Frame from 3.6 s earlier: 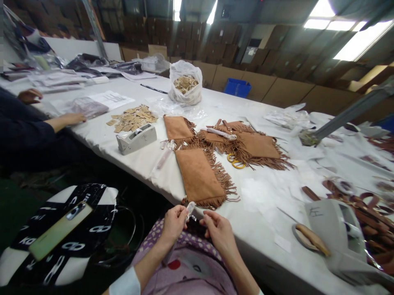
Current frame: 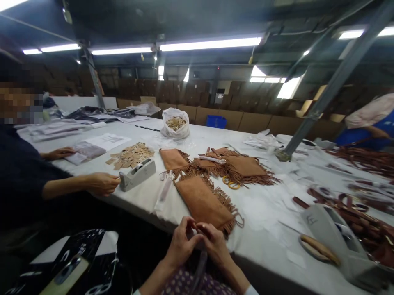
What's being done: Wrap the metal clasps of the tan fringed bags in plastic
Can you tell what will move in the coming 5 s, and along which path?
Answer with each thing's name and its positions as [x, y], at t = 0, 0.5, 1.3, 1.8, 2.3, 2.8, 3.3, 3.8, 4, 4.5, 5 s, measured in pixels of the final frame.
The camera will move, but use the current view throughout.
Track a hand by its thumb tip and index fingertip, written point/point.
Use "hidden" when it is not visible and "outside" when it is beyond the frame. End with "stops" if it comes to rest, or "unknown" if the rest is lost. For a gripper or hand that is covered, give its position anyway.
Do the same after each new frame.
left hand: [201, 235]/[198, 224] [214, 230]/[219, 227] [219, 231]/[220, 230] [223, 226]/[223, 227] [223, 224]/[223, 227] stops
right hand: [198, 231]/[195, 226] [225, 225]/[222, 217] [223, 220]/[219, 219] [261, 216]/[255, 215] [248, 210]/[250, 212] [255, 208]/[252, 209] [256, 210]/[254, 214] [271, 227]/[265, 228] [271, 230]/[267, 235] [268, 208]/[267, 204] [256, 224]/[255, 227]

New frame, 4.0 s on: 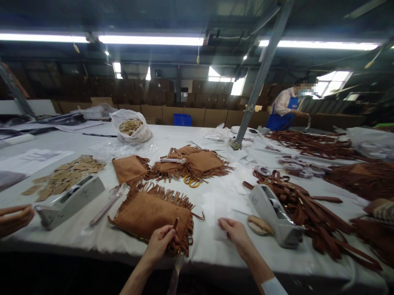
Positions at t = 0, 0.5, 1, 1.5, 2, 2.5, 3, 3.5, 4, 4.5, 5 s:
small translucent white wrapping sheet: hidden hidden [212, 205] [218, 205] [199, 217] [184, 218] [188, 220] [189, 215] [188, 215] stops
right hand: [219, 219]/[218, 224] [219, 197]/[220, 192] [210, 216]/[210, 218] [212, 206]/[211, 204] [190, 218]/[190, 224] [175, 223]/[177, 226] [184, 218]/[185, 225] [185, 213]/[184, 216] [184, 214]/[182, 219] [184, 212]/[183, 222] [183, 212]/[186, 227]

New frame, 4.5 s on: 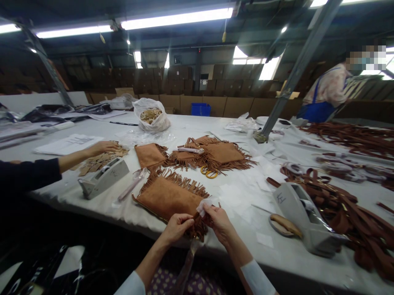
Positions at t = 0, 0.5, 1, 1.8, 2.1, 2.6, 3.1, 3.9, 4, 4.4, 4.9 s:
small translucent white wrapping sheet: [206, 206] [203, 205] [197, 214] [174, 252] [179, 243] [181, 240] [179, 242] stops
left hand: [196, 220]/[198, 224] [196, 219]/[198, 226] [194, 222]/[191, 208] [179, 253]/[181, 256] [180, 242]/[182, 257] [184, 235]/[181, 244] [181, 238]/[180, 242] [177, 240]/[179, 246] [175, 239]/[178, 246] [176, 237]/[178, 244] [173, 253]/[181, 243]
right hand: [202, 202]/[201, 211] [201, 202]/[204, 216] [190, 220]/[192, 225] [191, 246]/[179, 233] [191, 238]/[181, 229] [190, 238]/[182, 233] [181, 238]/[181, 253] [175, 240]/[177, 247] stops

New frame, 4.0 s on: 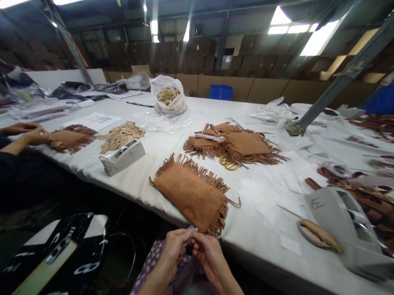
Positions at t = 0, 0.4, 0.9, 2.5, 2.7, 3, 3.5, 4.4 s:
small translucent white wrapping sheet: [193, 231] [193, 232] [195, 233] hidden hidden hidden [203, 240] [199, 240]
left hand: [192, 229]/[194, 236] [194, 229]/[195, 235] [190, 243]/[198, 235] unknown
right hand: [193, 230]/[193, 236] [194, 230]/[193, 239] [195, 232]/[196, 238] outside outside outside [353, 286]/[353, 294] [198, 236]/[203, 252]

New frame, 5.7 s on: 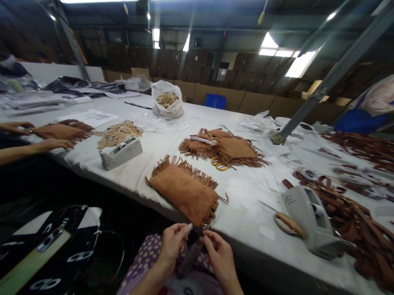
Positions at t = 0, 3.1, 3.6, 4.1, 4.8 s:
tan fringed suede bag: [185, 192] [168, 134] stops
tan fringed suede bag: [198, 146] [207, 143] [203, 143] [206, 139] [192, 175]
left hand: [191, 224]/[190, 227] [202, 139]/[204, 134] [210, 142]/[212, 143] [217, 138]/[214, 145] unknown

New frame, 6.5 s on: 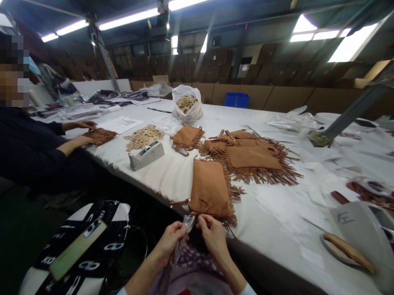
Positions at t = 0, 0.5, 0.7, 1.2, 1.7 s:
right hand: [200, 215]/[196, 217] [191, 215]/[187, 215] [192, 216]/[189, 217] [189, 217]/[185, 216] [197, 208]/[195, 220]

